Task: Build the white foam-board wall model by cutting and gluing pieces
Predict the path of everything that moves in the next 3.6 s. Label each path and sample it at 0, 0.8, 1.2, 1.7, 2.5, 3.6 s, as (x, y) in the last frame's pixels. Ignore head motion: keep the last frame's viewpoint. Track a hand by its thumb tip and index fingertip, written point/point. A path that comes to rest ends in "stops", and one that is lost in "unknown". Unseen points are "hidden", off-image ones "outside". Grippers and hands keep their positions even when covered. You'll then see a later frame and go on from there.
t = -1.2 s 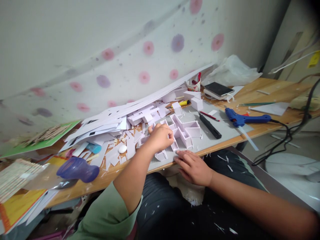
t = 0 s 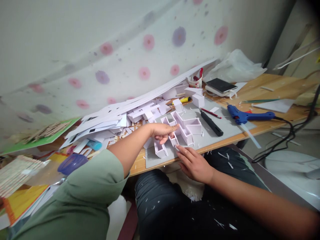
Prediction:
left hand: (180, 125)/(174, 143) (172, 138)/(172, 139) (173, 139)/(172, 139) (173, 139)/(173, 139) (141, 152)/(139, 156) (144, 154)/(145, 158)

